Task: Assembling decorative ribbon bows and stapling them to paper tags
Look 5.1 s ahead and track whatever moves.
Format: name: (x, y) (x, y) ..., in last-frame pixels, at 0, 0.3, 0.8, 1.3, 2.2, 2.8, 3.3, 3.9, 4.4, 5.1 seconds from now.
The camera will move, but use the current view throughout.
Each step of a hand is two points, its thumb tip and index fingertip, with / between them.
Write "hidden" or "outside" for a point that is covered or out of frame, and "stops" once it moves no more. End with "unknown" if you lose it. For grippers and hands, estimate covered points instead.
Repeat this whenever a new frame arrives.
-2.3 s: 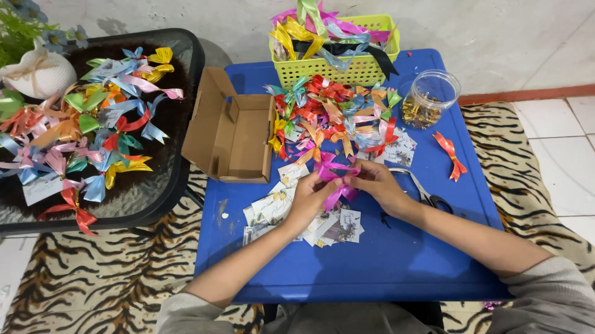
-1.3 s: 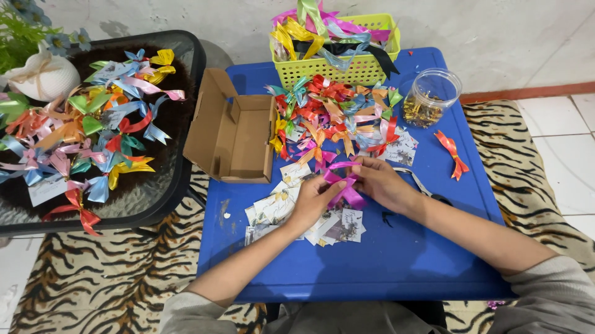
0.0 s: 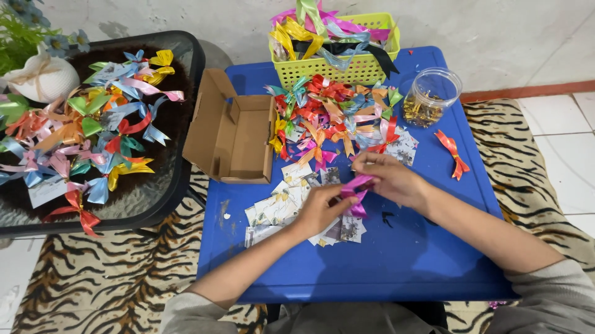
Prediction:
magenta satin ribbon: (354, 190) (353, 191) (341, 186) (342, 181) (342, 182) (345, 181) (347, 184) (350, 189) (347, 196) (350, 191)
left hand: (358, 201)/(359, 206) (358, 201)/(353, 202) (345, 189)/(344, 183) (347, 185)/(343, 176) (345, 184)/(344, 180) (349, 189)/(350, 186) (349, 192)/(350, 184) (351, 194)/(348, 193) (350, 198)/(347, 195) (353, 198)/(355, 186)
right hand: (357, 168)/(352, 169) (366, 158)/(357, 151) (354, 175)/(344, 159) (346, 182)/(349, 178) (344, 182)/(349, 178) (345, 184)/(346, 180) (347, 185)/(344, 177) (348, 181)/(343, 187) (347, 190)/(348, 186) (351, 187)/(353, 181)

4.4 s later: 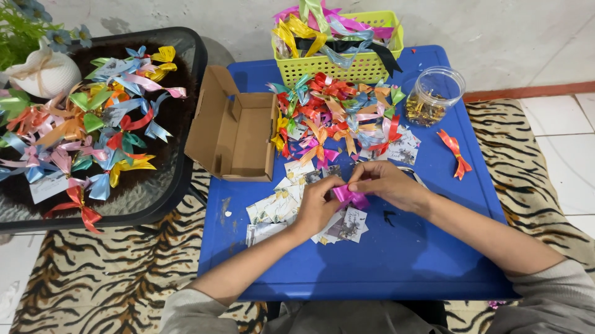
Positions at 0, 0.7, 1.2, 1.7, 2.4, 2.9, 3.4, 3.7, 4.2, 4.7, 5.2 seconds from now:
magenta satin ribbon: (349, 195) (352, 189) (352, 192) (352, 194) (342, 179) (348, 156) (335, 149) (345, 144) (349, 169) (347, 180) (347, 175)
left hand: (352, 197)/(350, 194) (355, 196)/(357, 184) (346, 185)/(352, 188) (344, 184)/(351, 186) (339, 180)/(338, 177) (335, 175)/(338, 173) (295, 152)/(297, 150) (316, 160)/(315, 158) (343, 181)/(339, 175) (347, 182)/(348, 176) (352, 189)/(348, 178)
right hand: (349, 189)/(350, 185) (353, 186)/(355, 179) (351, 185)/(352, 178) (350, 187)/(351, 179) (346, 195)/(343, 171) (364, 165)/(358, 166) (379, 154)/(367, 159) (373, 162)/(368, 159) (355, 185)/(358, 178) (349, 183)/(359, 177) (343, 184)/(348, 180)

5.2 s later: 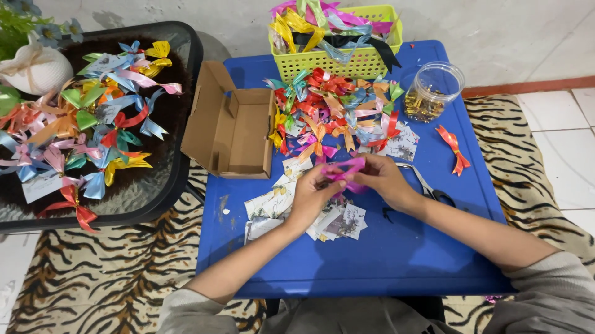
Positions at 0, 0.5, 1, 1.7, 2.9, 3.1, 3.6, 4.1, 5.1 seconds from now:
magenta satin ribbon: (346, 173) (342, 178) (345, 179) (348, 186) (346, 180) (342, 176) (341, 174) stops
left hand: (352, 186)/(347, 175) (344, 178)/(342, 173) (346, 180)/(343, 173) (353, 188)/(352, 186) (346, 181)/(346, 179) (340, 177)/(341, 174) (345, 177)/(345, 178) (339, 177)/(341, 177) (346, 180)/(346, 175)
right hand: (342, 181)/(348, 177) (341, 183)/(344, 176) (346, 176)/(353, 175) (355, 169)/(357, 177) (367, 152)/(344, 165) (353, 182)/(346, 169) (353, 170)/(351, 168) (350, 177)/(350, 173) (357, 166)/(357, 171)

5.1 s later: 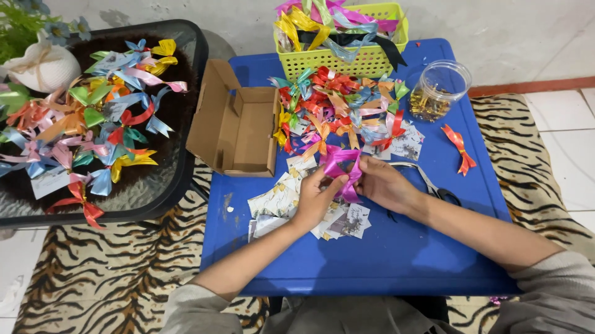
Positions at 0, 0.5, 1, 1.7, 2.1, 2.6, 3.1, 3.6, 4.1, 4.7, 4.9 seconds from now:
magenta satin ribbon: (344, 169) (351, 173) (352, 180) (356, 185) (354, 182) (343, 173) (342, 168) (340, 167) (351, 178) (351, 184) (350, 186)
left hand: (349, 178)/(348, 173) (352, 181)/(351, 178) (356, 186)/(353, 185) (357, 189)/(351, 188) (351, 184)/(350, 181) (349, 173)/(348, 169) (343, 172)/(343, 170) (343, 174)/(342, 171) (348, 180)/(347, 177) (349, 184)/(352, 182) (348, 185)/(349, 183)
right hand: (360, 164)/(360, 169) (372, 147)/(356, 167) (363, 161)/(356, 168) (357, 166)/(357, 173) (362, 156)/(348, 170) (346, 176)/(348, 172) (344, 171)/(346, 173) (345, 171)/(349, 169) (364, 155)/(353, 173) (352, 176)/(353, 180) (350, 180)/(351, 178)

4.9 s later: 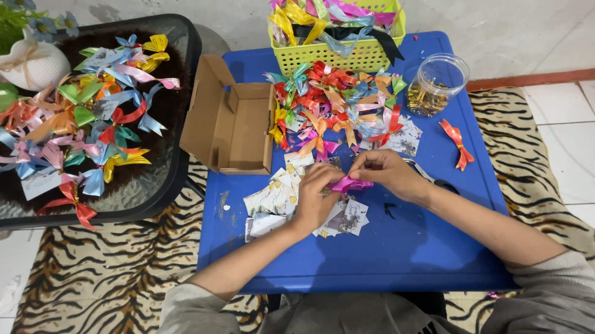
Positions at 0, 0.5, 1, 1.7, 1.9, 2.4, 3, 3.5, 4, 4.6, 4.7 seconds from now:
right hand: (349, 178)/(350, 176) (350, 168)/(347, 172) (356, 185)/(350, 183) (349, 181)/(354, 183) (349, 181)/(353, 178) (348, 179)/(350, 172) (349, 181)/(353, 172) (349, 183)/(352, 173) (352, 180)/(351, 164) (351, 181)/(346, 170) (349, 185)/(347, 157)

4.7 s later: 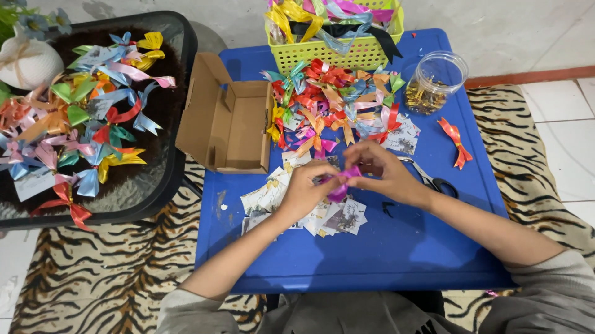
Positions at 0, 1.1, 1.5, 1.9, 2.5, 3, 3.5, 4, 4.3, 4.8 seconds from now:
right hand: (347, 185)/(345, 156) (347, 175)/(346, 168) (345, 178)/(344, 164) (350, 176)/(349, 151) (347, 180)/(346, 151) (346, 188)/(344, 148) (349, 170)/(348, 147) (348, 170)/(347, 151) (350, 171)/(348, 151) (345, 177)/(343, 159)

